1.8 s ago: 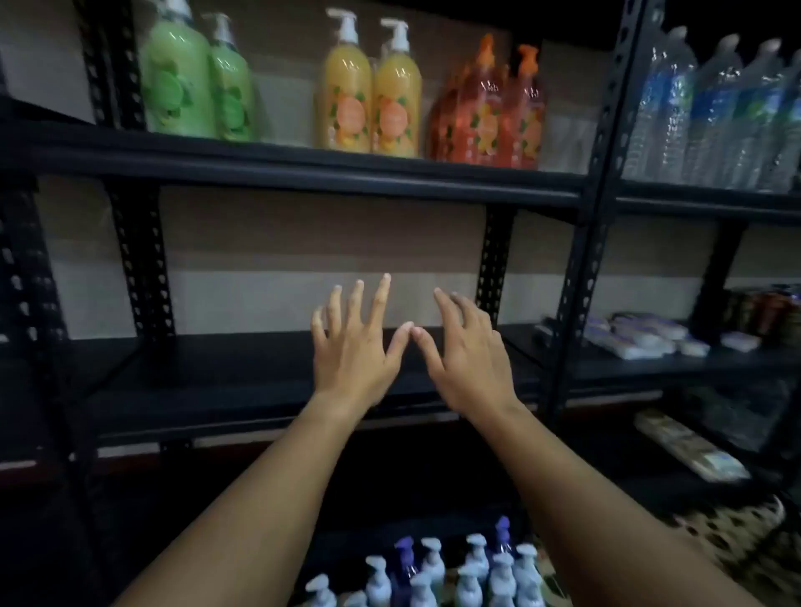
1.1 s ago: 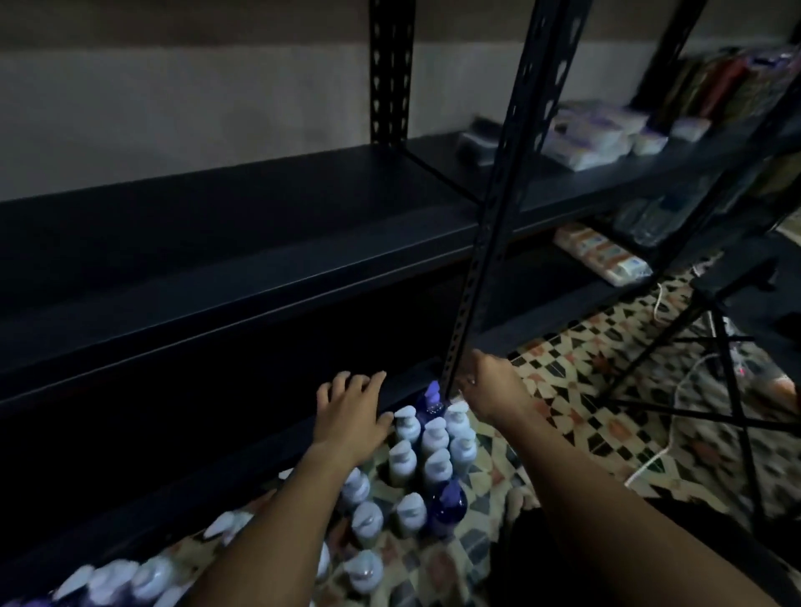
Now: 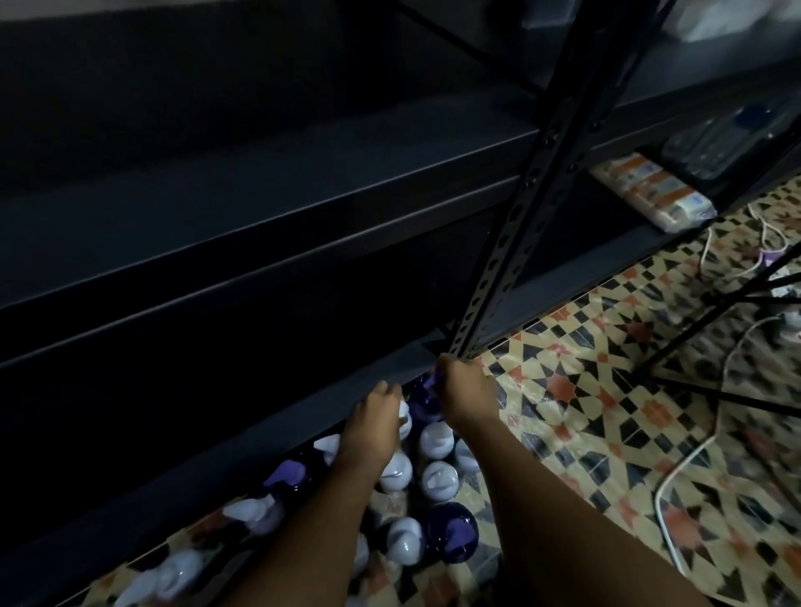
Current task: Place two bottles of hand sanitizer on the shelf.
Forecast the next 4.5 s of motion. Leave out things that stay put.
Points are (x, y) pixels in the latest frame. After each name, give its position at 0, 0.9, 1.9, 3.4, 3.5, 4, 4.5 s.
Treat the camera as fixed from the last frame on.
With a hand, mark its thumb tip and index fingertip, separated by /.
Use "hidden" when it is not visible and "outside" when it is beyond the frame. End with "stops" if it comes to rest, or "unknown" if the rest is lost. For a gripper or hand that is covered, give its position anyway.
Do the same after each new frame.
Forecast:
purple pump bottle: (425, 398) (488, 490) outside (387, 557) (388, 564) (405, 552) (408, 585)
white pump bottle with blue-green label: (402, 419) (327, 526) (249, 600) (237, 573) (237, 583) (218, 577) (215, 594)
left hand: (393, 411)/(394, 406) (305, 364)/(297, 381) (318, 558)/(277, 438) (326, 476)/(227, 459) (326, 479)/(228, 467) (302, 444)/(245, 429) (295, 450)/(256, 427)
right hand: (443, 383)/(438, 379) (536, 340)/(522, 290) outside/(402, 498) (358, 447)/(378, 391) (353, 457)/(384, 371) (337, 492)/(428, 387) (345, 468)/(418, 369)

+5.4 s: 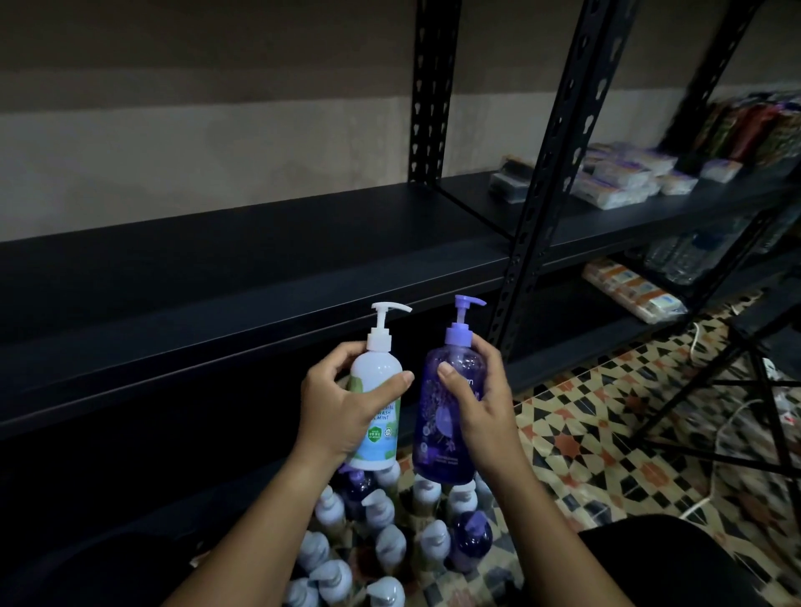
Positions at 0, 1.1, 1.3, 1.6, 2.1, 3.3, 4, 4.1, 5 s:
purple pump bottle: (449, 411) (460, 341) (459, 276) (426, 217) (403, 209) (388, 153) (383, 149) stops
white pump bottle with blue-green label: (374, 407) (381, 318) (363, 261) (339, 219) (315, 214) (296, 208) (289, 204) stops
left hand: (412, 376)/(386, 354) (409, 280)/(391, 265) (392, 223)/(371, 211) (369, 186)/(347, 179) (343, 181)/(322, 176) (309, 175)/(293, 176) (305, 172)/(288, 170) stops
right hand: (439, 368)/(457, 337) (421, 328)/(463, 272) (419, 266)/(464, 210) (396, 212)/(439, 157) (371, 225)/(437, 165) (372, 190)/(406, 170) (376, 189)/(404, 181) (376, 190)/(404, 184) (356, 216)/(381, 212)

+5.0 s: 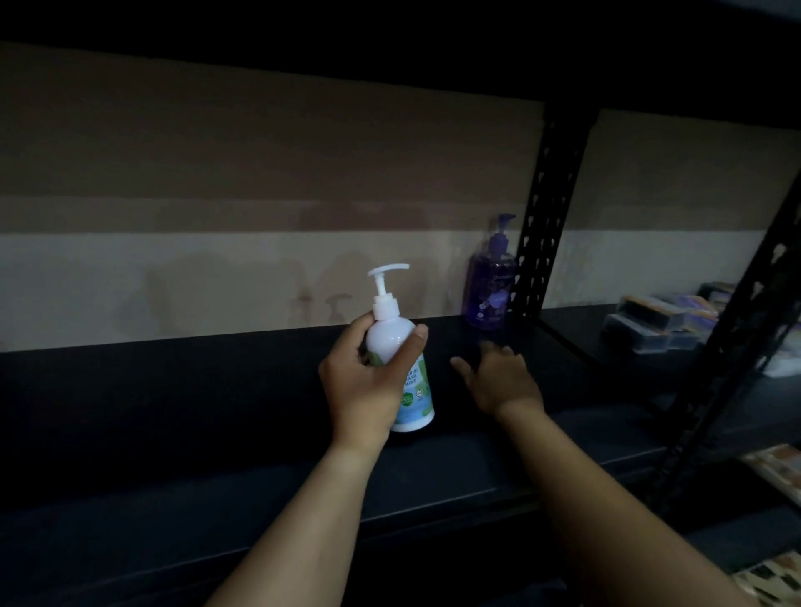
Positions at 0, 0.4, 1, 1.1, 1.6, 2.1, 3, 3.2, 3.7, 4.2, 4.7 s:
white pump bottle with blue-green label: (400, 370) (393, 413) (394, 416) (392, 400) (376, 334) (364, 306) (359, 299) stops
left hand: (420, 328)/(401, 322) (427, 376)/(394, 350) (431, 423)/(396, 351) (426, 409)/(392, 337) (400, 357)/(349, 292) (389, 324)/(352, 296) (382, 315)/(348, 292) (382, 318)/(345, 294) (417, 377)/(382, 343) outside/(543, 604) outside
right hand: (456, 357)/(482, 351) (443, 407)/(459, 378) (445, 411)/(459, 380) (443, 411)/(459, 380) (444, 408)/(458, 378) (442, 406)/(456, 377) (442, 404)/(457, 375) (443, 403)/(458, 374) (471, 433)/(469, 415) outside outside

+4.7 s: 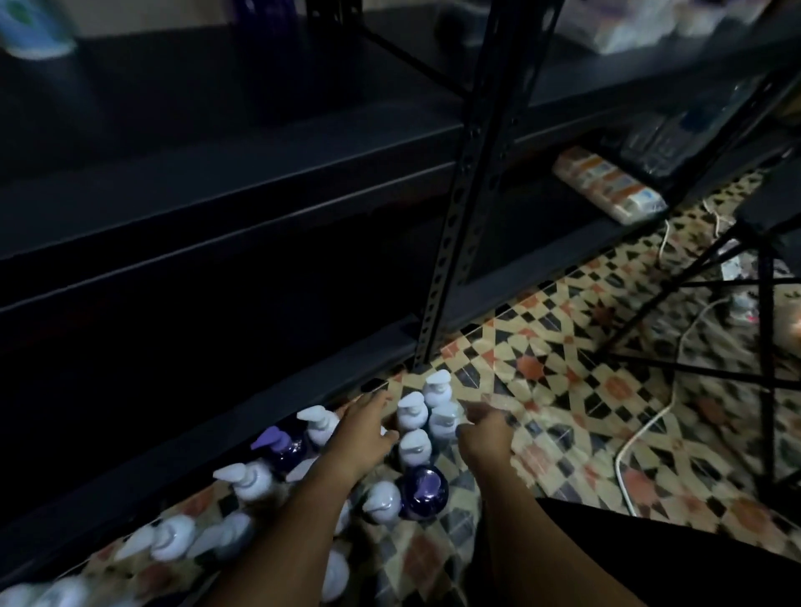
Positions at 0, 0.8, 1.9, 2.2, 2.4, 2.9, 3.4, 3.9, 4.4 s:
white pump bottle with yellow-orange label: (412, 413) (415, 411) (256, 369) (197, 387) (163, 389) (152, 387) (132, 363) (116, 377) (67, 346)
white pump bottle with blue-green label: (444, 423) (449, 426) (415, 336) (376, 353) (344, 367) (328, 363) (356, 338) (350, 350) (340, 314)
left hand: (391, 430)/(397, 399) (410, 411)/(410, 404) (234, 203)/(274, 215) (165, 193)/(213, 245) (246, 233)/(191, 246) (241, 302)/(139, 282) (169, 229)/(154, 233) (214, 276)/(141, 245) (37, 188)/(125, 209)
right hand: (462, 434)/(463, 414) (445, 427)/(447, 419) (405, 213)/(397, 241) (367, 216)/(361, 275) (315, 213)/(337, 308) (181, 268)/(307, 283) (286, 223)/(323, 239) (186, 269)/(323, 218) (288, 215)/(314, 168)

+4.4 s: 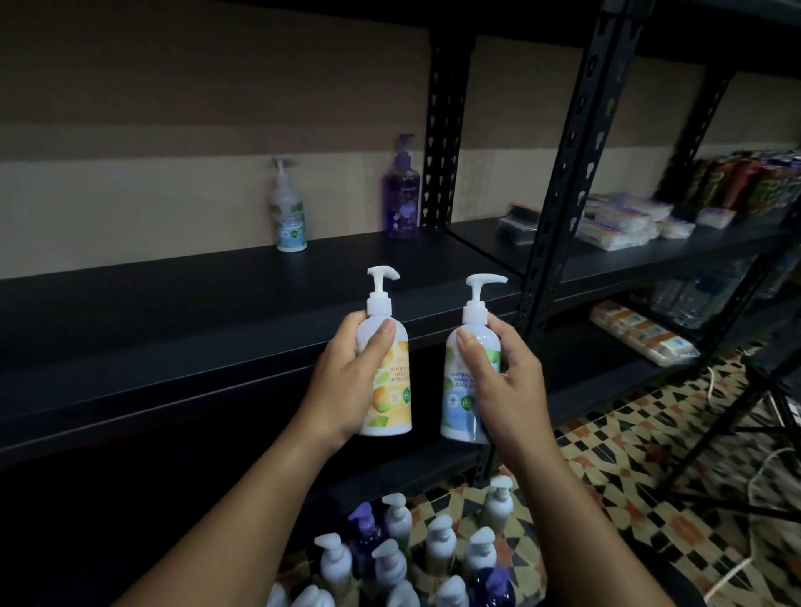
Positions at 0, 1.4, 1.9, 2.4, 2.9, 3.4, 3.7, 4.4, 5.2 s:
white pump bottle with yellow-orange label: (383, 374) (318, 329) (227, 283) (162, 264) (147, 263) (137, 263) stops
white pump bottle with blue-green label: (471, 382) (416, 357) (291, 292) (243, 286) (241, 252) (242, 226) (240, 220) stops
left hand: (394, 319)/(399, 327) (331, 303)/(326, 272) (249, 267)/(218, 213) (183, 253)/(135, 216) (155, 246)/(114, 222) (143, 245)/(102, 224) stops
right hand: (462, 333)/(467, 316) (406, 331)/(425, 301) (287, 280)/(318, 237) (253, 297)/(273, 241) (242, 265)/(280, 226) (243, 249)/(273, 234) (243, 247)/(275, 233) (247, 248)/(276, 240) (241, 250)/(268, 250)

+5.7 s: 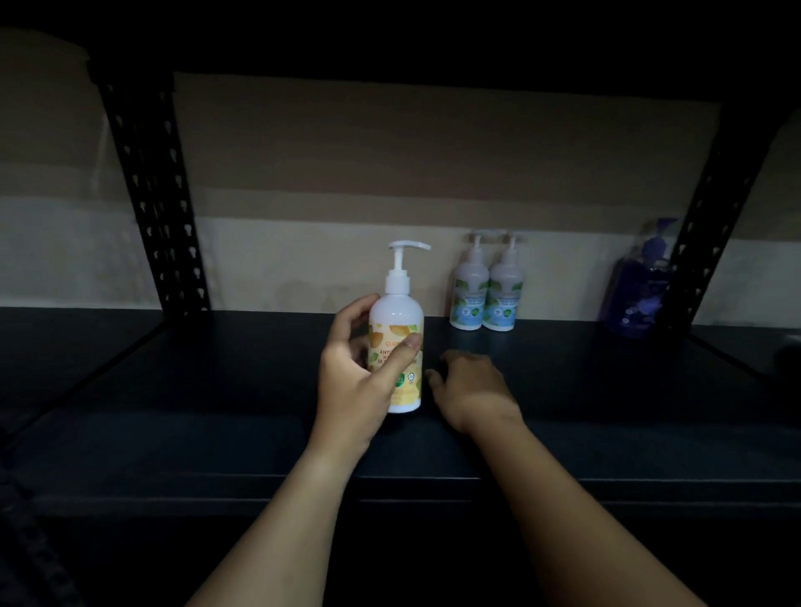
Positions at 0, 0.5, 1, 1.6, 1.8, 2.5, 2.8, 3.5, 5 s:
white pump bottle with yellow-orange label: (396, 352) (385, 383) (395, 346) (397, 295) (395, 291) (395, 291) (394, 289) (406, 299) hidden
left hand: (415, 343)/(383, 305) (411, 376)/(369, 324) (414, 355)/(382, 305) (405, 306)/(381, 264) (399, 302)/(378, 259) (399, 306)/(366, 259) (404, 308)/(361, 263) (546, 411)/(532, 385) outside
right hand: (431, 369)/(444, 372) (429, 382)/(445, 366) (429, 384)/(444, 368) (427, 379)/(443, 364) (427, 380)/(443, 365) (427, 380)/(443, 365) (428, 380)/(444, 368) (527, 459)/(534, 426) outside

